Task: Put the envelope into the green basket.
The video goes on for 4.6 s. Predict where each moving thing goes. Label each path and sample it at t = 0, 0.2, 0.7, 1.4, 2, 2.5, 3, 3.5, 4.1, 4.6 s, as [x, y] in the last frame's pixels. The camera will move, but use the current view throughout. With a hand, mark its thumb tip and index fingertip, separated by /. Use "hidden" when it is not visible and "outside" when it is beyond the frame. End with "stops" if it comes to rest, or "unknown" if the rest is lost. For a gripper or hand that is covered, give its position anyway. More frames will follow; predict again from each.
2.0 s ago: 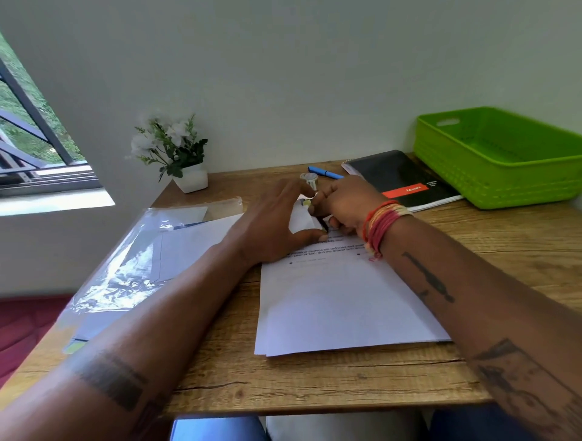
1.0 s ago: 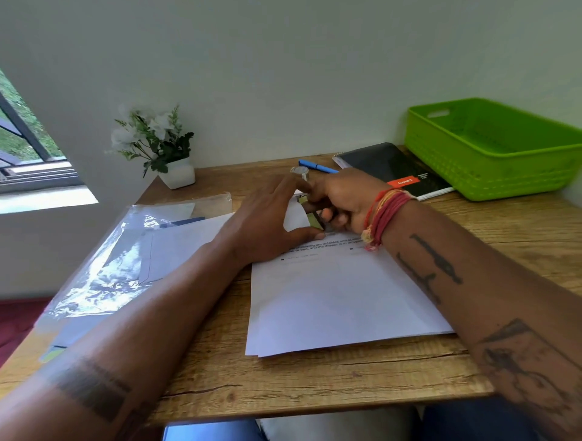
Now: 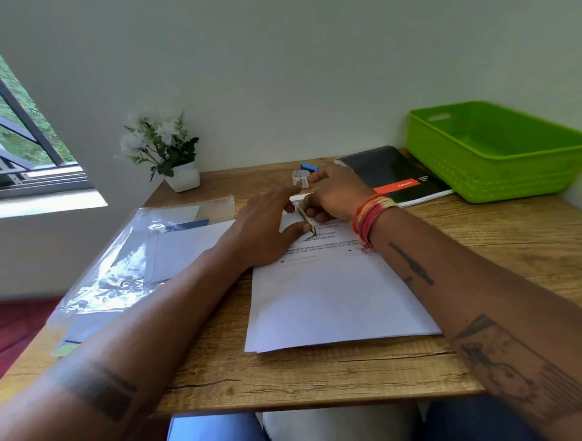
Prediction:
white envelope: [227, 239] [228, 240] [228, 241] [228, 239] [232, 237] [235, 237] [233, 234] [238, 232] [268, 228] [295, 224]
left hand: [308, 224]/[300, 185] [291, 217]/[299, 200] [265, 216]/[296, 206] [303, 215]/[294, 206] [295, 206]/[287, 203] [301, 206]/[286, 204] [297, 203]/[288, 202] [293, 192]/[288, 198] [325, 27]/[315, 40] [255, 215]/[247, 218]
right hand: [309, 203]/[309, 186] [299, 208]/[301, 184] [290, 212]/[305, 203] [297, 230]/[318, 218] [290, 211]/[326, 216] [298, 230]/[326, 222] [301, 234]/[319, 225] [296, 205]/[318, 217] [327, 78]/[323, 68] [306, 247]/[295, 216]

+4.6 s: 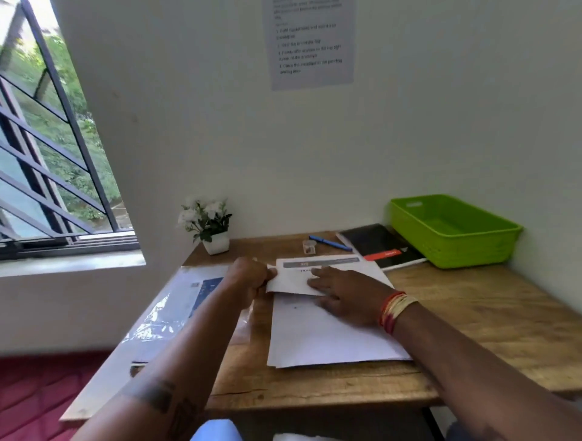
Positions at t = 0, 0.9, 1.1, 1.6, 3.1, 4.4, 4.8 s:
white envelope: [305, 283] [325, 300] [328, 298] [324, 305] [324, 292] stops
small postage stamp: hidden hidden hidden hidden [319, 240] [326, 237] [332, 241]
left hand: [276, 273]/[269, 275] [303, 295]/[311, 269] [300, 296]/[311, 270] [334, 291]/[334, 272] [316, 244]/[314, 244] [307, 247]/[312, 242] [314, 230]/[323, 231]
right hand: [315, 297]/[306, 275] [326, 288]/[334, 268] [341, 285]/[354, 265] [343, 296]/[351, 271] [321, 239]/[323, 238] [327, 234]/[331, 235] [335, 237]/[336, 241]

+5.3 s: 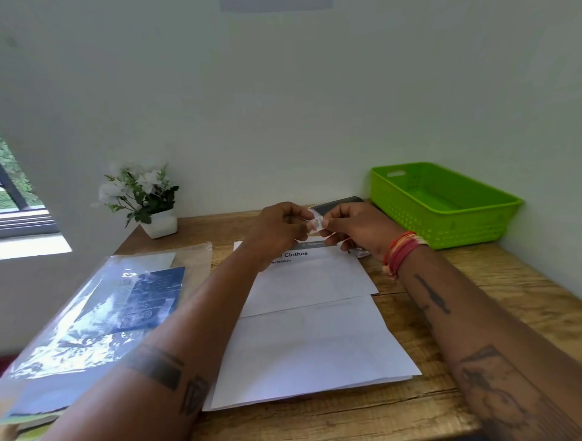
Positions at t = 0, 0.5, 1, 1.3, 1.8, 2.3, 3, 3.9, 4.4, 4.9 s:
small postage stamp: [314, 224] [320, 228] [340, 249] [338, 247] [345, 258] [346, 254] [348, 259] [346, 261] [348, 264] [353, 263]
left hand: [316, 226]/[311, 220] [315, 225]/[315, 209] [338, 245]/[336, 225] [334, 248]/[338, 231] [336, 250]/[341, 230] [328, 252]/[334, 247] [345, 248]/[335, 254] [340, 253]/[334, 256] [335, 252]/[330, 242] [349, 264]/[333, 248]
right hand: [323, 220]/[324, 224] [324, 227]/[324, 214] [339, 230]/[340, 226] [347, 252]/[348, 250] [340, 251]/[345, 250] [348, 245]/[353, 247] [346, 250]/[356, 257] [349, 259]/[358, 262] [347, 264]/[366, 266] [346, 258]/[371, 264]

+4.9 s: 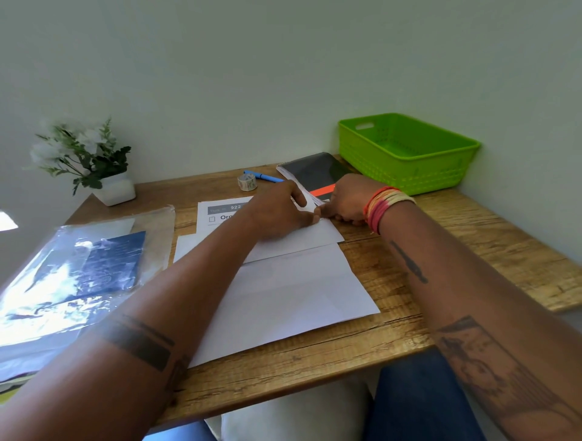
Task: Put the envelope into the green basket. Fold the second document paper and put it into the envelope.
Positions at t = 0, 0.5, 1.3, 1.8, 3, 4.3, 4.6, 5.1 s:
white envelope: [261, 239] [262, 240] [266, 212] [288, 159] [437, 145] hidden [403, 152] [403, 152]
printed document sheet: [271, 269] [271, 269] [271, 269] [271, 269] [271, 269] [271, 269] [271, 269] [281, 255]
small postage stamp: [321, 216] [316, 216] [327, 176] [349, 115] hidden hidden hidden hidden
left hand: [317, 216]/[301, 202] [298, 203]/[299, 202] [275, 160]/[288, 157] [209, 167]/[214, 175] [419, 149]/[421, 156] [306, 175]/[317, 178] [277, 202]/[254, 194] [278, 214]/[248, 196]
right hand: [314, 210]/[338, 215] [320, 209]/[332, 215] [327, 185]/[329, 182] [355, 116]/[353, 123] [458, 146]/[458, 145] [366, 140]/[364, 149] [287, 191]/[286, 193] [273, 201]/[270, 185]

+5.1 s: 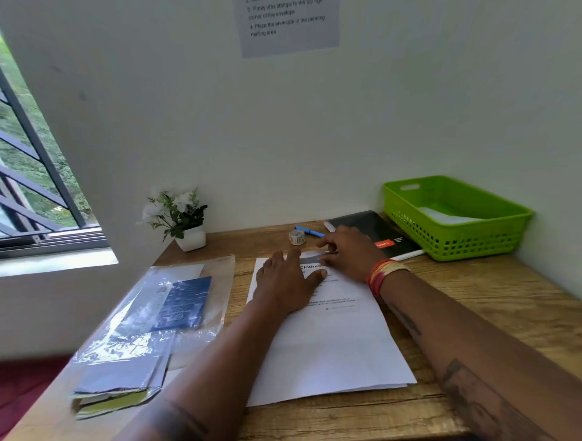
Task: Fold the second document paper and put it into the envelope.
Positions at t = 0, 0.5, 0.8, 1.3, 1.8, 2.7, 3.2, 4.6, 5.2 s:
printed document sheet: [323, 314] [304, 289] [288, 258] [288, 281] [287, 304] [279, 299] [280, 302] [279, 304] [278, 299]
left hand: [323, 270]/[297, 251] [326, 249]/[302, 228] [377, 272]/[332, 235] [350, 298]/[345, 281] [302, 250]/[299, 248] [321, 275]/[323, 262] stops
right hand: [319, 257]/[317, 242] [347, 225]/[347, 226] [370, 244]/[360, 242] [350, 235]/[342, 241] [328, 268]/[323, 266] [326, 274]/[333, 267] [329, 285]/[339, 268] [335, 267]/[325, 263] [329, 254]/[322, 243]

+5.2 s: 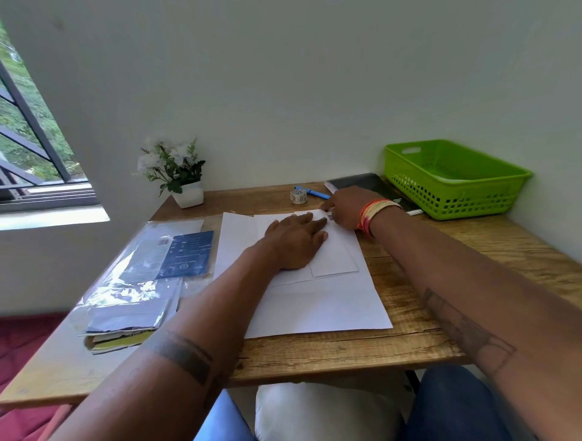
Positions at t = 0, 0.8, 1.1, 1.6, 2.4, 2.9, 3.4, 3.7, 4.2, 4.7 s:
printed document sheet: [286, 247] [285, 250] [287, 252] [288, 253] [309, 256] [308, 254] [314, 248] [313, 247] [300, 254] [293, 251]
left hand: [323, 231]/[323, 217] [322, 231]/[323, 216] [324, 231]/[323, 215] [326, 232]/[324, 215] [328, 238]/[326, 216] [329, 238]/[326, 219] [331, 241]/[322, 220] [332, 239]/[323, 219] [310, 239]/[316, 237] [276, 218]/[281, 208]
right hand: [331, 211]/[324, 201] [319, 205]/[324, 207] [319, 204]/[322, 206] [322, 199]/[324, 204] [335, 191]/[336, 197] [330, 196]/[343, 215] [343, 193]/[345, 199] [333, 179]/[332, 193] [314, 213]/[308, 207] [311, 222]/[306, 218]

